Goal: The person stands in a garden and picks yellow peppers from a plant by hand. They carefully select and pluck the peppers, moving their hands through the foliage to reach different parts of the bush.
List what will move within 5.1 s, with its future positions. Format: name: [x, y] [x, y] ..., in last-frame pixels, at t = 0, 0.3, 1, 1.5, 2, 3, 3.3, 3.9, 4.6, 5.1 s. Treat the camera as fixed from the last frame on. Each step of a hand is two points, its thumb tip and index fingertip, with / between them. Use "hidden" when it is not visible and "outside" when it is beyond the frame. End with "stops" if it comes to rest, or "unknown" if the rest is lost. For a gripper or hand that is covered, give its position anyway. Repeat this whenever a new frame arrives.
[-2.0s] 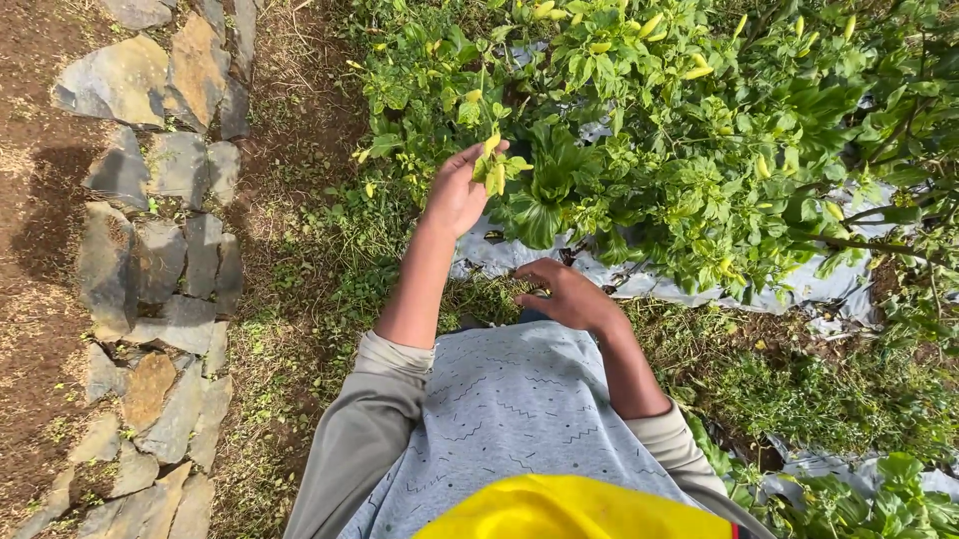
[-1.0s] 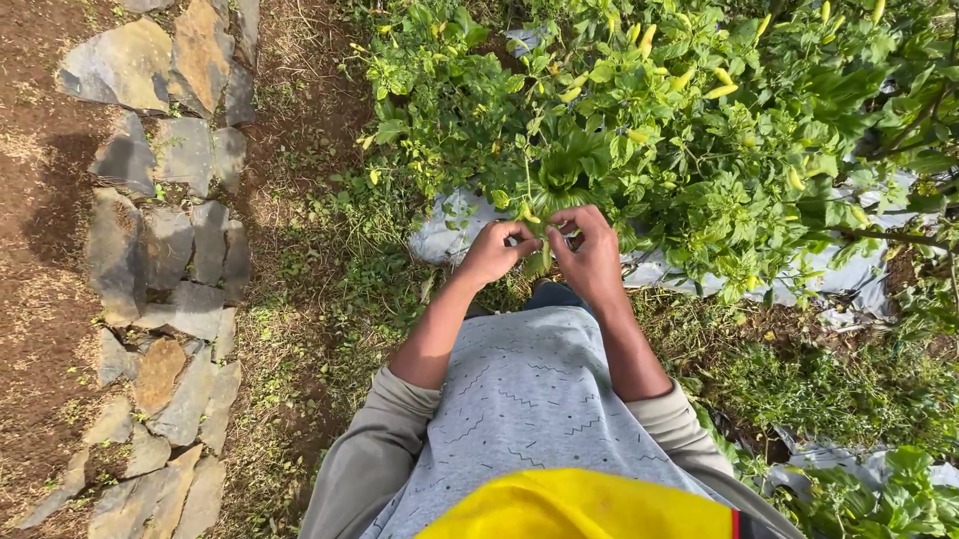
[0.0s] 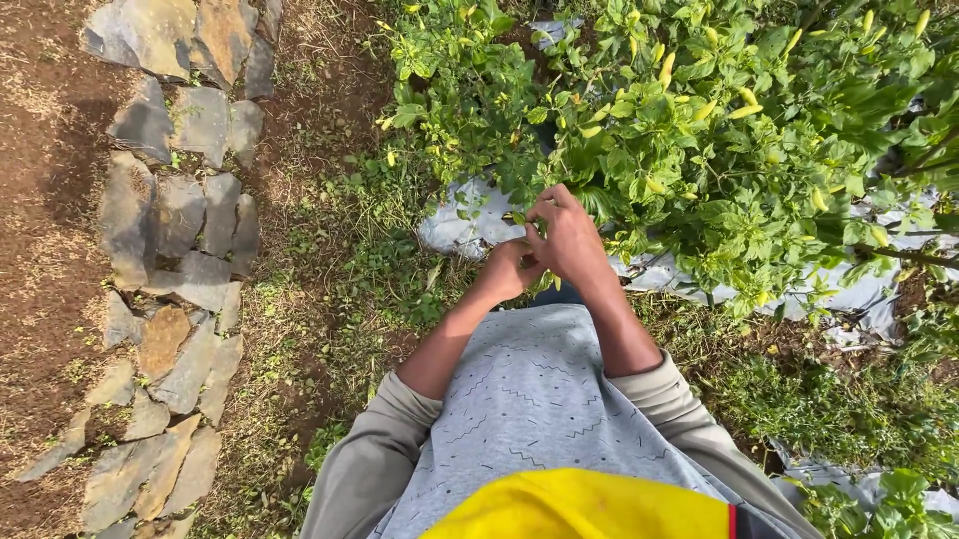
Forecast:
pepper branch with a cluster of yellow peppers: [551, 273] [551, 275] [538, 270] [533, 263] [526, 261] [514, 258] [521, 260] [520, 263] [521, 269] [523, 271]
left hand: [544, 260]/[543, 264] [546, 258]/[546, 260] [538, 261]/[533, 264] [534, 252]/[533, 256] [525, 256]/[525, 256] [514, 257]/[518, 258] [522, 257]/[522, 258] [519, 263]/[522, 262] stops
right hand: [530, 231]/[530, 223] [529, 227]/[529, 222] [526, 218]/[526, 212] [544, 198]/[542, 196] [551, 173]/[561, 160] [542, 208]/[538, 199] [521, 224]/[517, 206] [523, 207]/[532, 209] [527, 218]/[528, 213] [531, 229]/[522, 209]

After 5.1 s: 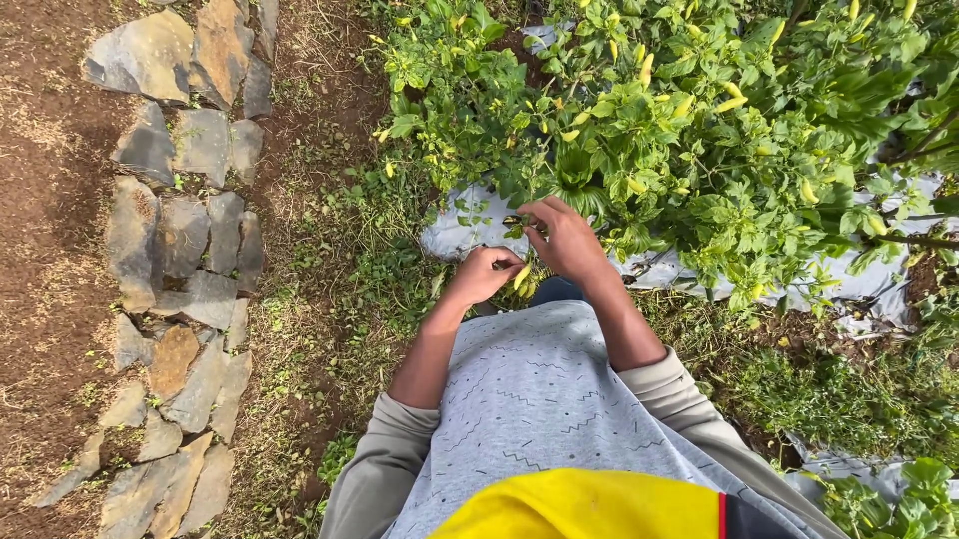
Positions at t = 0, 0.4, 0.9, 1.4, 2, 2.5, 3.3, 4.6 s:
pepper branch with a cluster of yellow peppers: [524, 275] [526, 276] [525, 276] [506, 258] [566, 164] [623, 122] stops
yellow pepper on a leafy stem: [731, 103] [731, 103] [731, 103] [731, 103] [731, 103] [731, 103] [712, 62] [691, 123]
left hand: [524, 270]/[523, 271] [523, 271]/[524, 271] [522, 272]/[522, 271] [508, 251]/[511, 251] [500, 176]/[510, 182] [526, 179]/[535, 173] [625, 188]/[629, 177] [627, 56]/[639, 37]
right hand: [531, 233]/[521, 214] [525, 230]/[520, 222] [527, 222]/[521, 222] [534, 232]/[531, 217] [727, 170]/[730, 158] [754, 61]/[744, 63] [690, 77]/[690, 74] [649, 178]/[644, 159]

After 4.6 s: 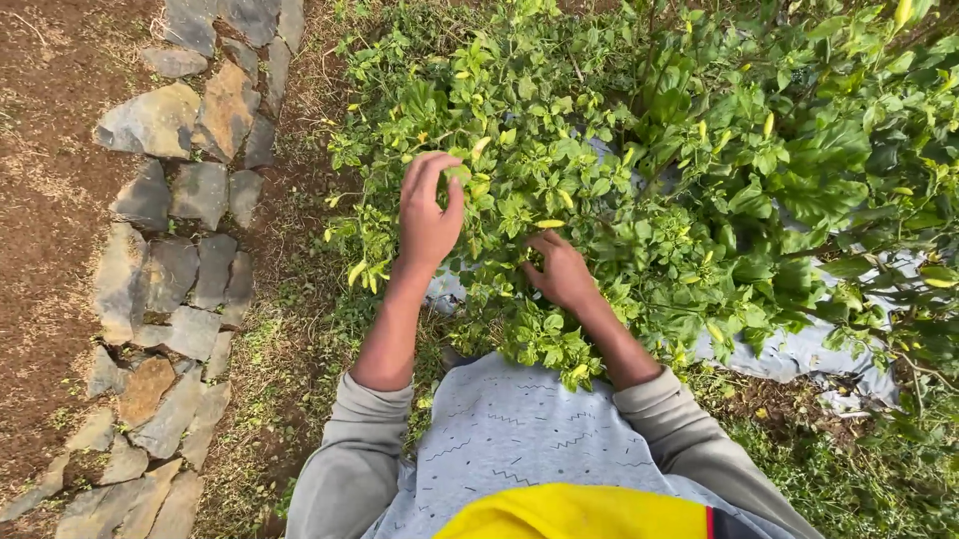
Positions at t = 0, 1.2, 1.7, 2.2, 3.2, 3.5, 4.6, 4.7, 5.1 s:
yellow pepper on a leafy stem: [548, 223] [544, 247] stops
yellow pepper on a leafy stem: [479, 147] [471, 204] [483, 204] [481, 205] [497, 196] [530, 237] [547, 176] [547, 176] hidden
left hand: [452, 177]/[460, 162] [468, 226]/[468, 222] [477, 225]/[475, 219] [473, 226]/[475, 222] [468, 207]/[476, 210] [500, 242]/[504, 244] [540, 183]/[533, 167] [548, 174]/[535, 166] [546, 166]/[540, 159]
right hand: [524, 266]/[523, 248] [518, 288]/[525, 266] [521, 287]/[527, 267] [520, 288]/[526, 267] [519, 285]/[526, 262] [518, 283]/[525, 261] [524, 288]/[532, 275] stops

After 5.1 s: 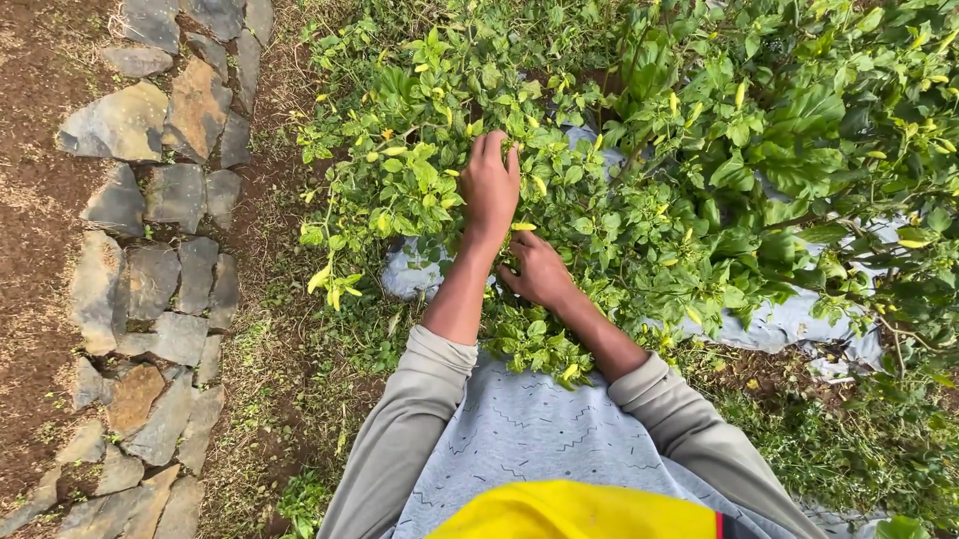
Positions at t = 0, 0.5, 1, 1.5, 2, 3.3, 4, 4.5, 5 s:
yellow pepper on a leafy stem: [523, 226] [521, 226] [524, 222] [523, 231] [524, 231] [517, 236] [524, 212] [520, 206] [520, 206]
left hand: [514, 148]/[508, 140] [518, 143]/[511, 138] [520, 162]/[511, 145] [371, 142]/[376, 122] [380, 137]/[383, 157] [515, 287]/[500, 266] [524, 281]/[499, 266] stops
right hand: [501, 272]/[510, 257] [500, 270]/[508, 254] [501, 271]/[511, 257] [497, 271]/[512, 249] [498, 270]/[511, 245] [502, 277]/[508, 264] [515, 236]/[513, 222] [556, 240]/[554, 228] [578, 231]/[581, 223]

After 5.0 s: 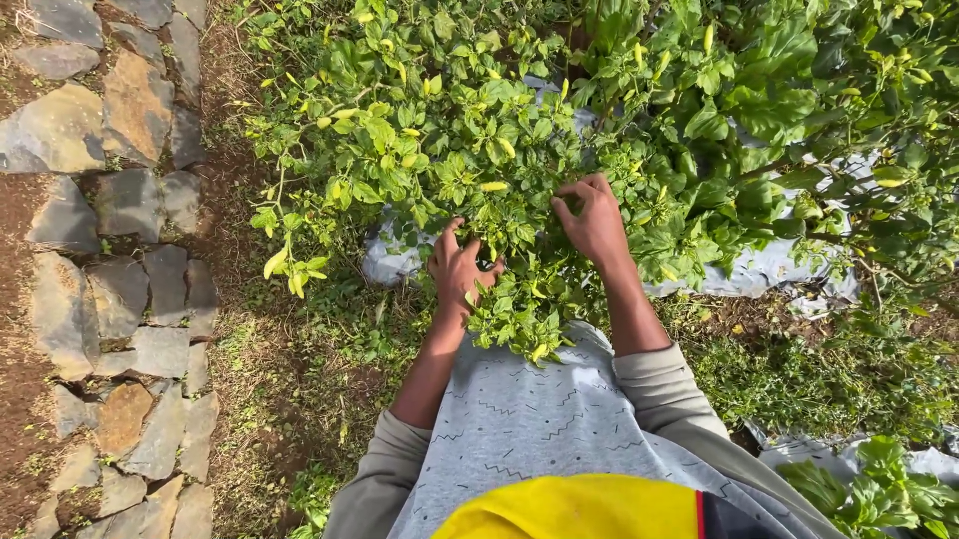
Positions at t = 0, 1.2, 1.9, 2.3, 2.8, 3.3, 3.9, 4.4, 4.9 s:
right hand: [556, 206]/[558, 198] [589, 200]/[593, 195] [609, 192]/[611, 185] [616, 192]/[617, 185] [608, 191]/[619, 183] [509, 155]/[507, 143] [493, 149]/[488, 145] [509, 164]/[501, 161] [528, 196]/[522, 190]

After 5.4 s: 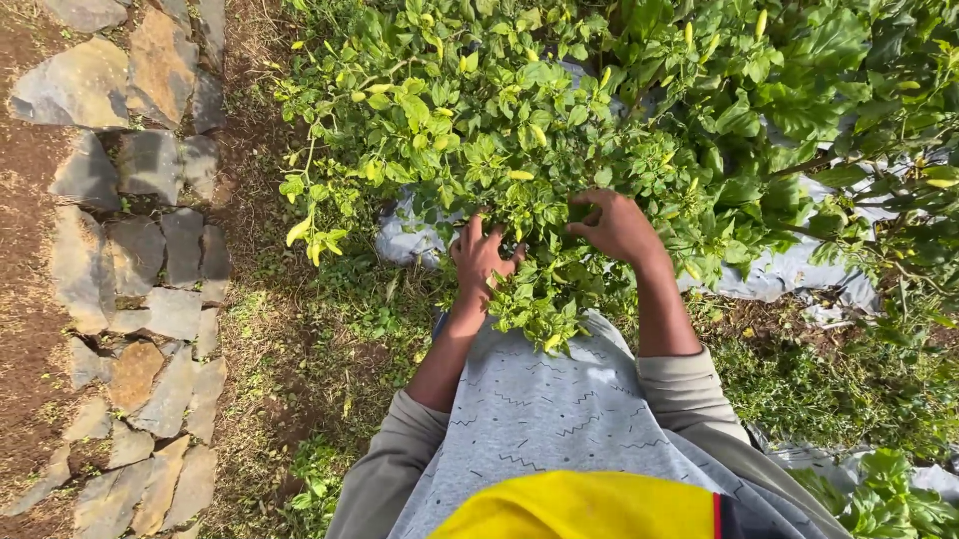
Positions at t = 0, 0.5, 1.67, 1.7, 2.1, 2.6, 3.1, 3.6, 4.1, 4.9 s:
left hand: [524, 243]/[503, 230] [537, 235]/[516, 220] [378, 392]/[372, 401] [371, 398]/[367, 406] [299, 406]/[306, 405] [238, 411]/[239, 415] [213, 437]/[215, 441] [175, 412]/[183, 416] [71, 283]/[94, 285] [151, 140]/[147, 146]
right hand: [570, 233]/[569, 207] [581, 227]/[577, 218] [490, 213]/[489, 204] [469, 221]/[468, 213] [340, 300]/[346, 299] [404, 288]/[406, 289] [409, 301]/[406, 299] [372, 260]/[368, 266] [331, 215]/[331, 219] [334, 239]/[333, 237]

